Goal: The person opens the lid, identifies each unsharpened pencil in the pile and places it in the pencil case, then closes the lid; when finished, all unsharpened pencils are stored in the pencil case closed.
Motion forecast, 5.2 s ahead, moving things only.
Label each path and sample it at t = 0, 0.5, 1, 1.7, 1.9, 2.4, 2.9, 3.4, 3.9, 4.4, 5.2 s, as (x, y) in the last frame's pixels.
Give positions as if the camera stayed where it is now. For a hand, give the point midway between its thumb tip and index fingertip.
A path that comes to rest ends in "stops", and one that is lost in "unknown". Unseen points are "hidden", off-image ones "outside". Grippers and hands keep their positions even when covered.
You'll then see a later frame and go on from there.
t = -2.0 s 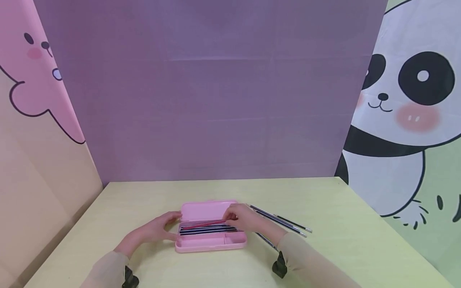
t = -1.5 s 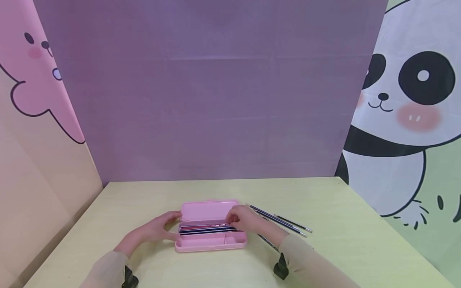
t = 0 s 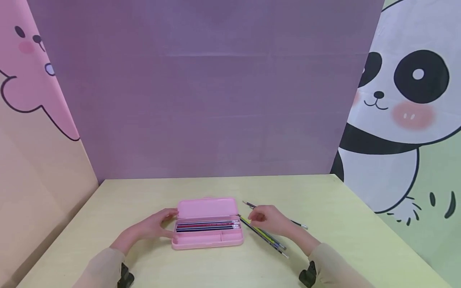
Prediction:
dark blue unsharpened pencil: (261, 235) (261, 235) (264, 233) (273, 231) (272, 232) (271, 233) (271, 234) (273, 228) (269, 218) (259, 213) (232, 211)
right hand: (258, 219) (263, 227) (271, 230) (278, 227) (279, 230) (282, 235) (283, 236) (287, 231) (285, 218) (274, 213) (253, 211)

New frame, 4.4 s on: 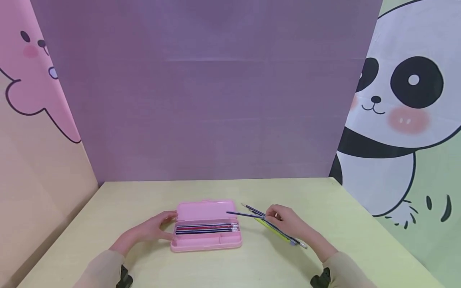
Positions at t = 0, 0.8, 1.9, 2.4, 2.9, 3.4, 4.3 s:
dark blue unsharpened pencil: (258, 216) (231, 214) (207, 224) stops
right hand: (273, 216) (252, 214) (228, 221) (226, 225) (231, 218) (239, 204) (243, 196)

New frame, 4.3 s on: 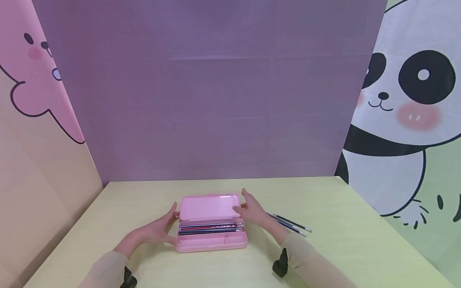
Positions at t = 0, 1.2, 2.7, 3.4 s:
pink pencil case: (211, 226) (212, 229) (221, 227) (220, 227)
left hand: (190, 218) (196, 224) (206, 225) (206, 224)
right hand: (247, 195) (248, 206) (257, 219) (256, 224)

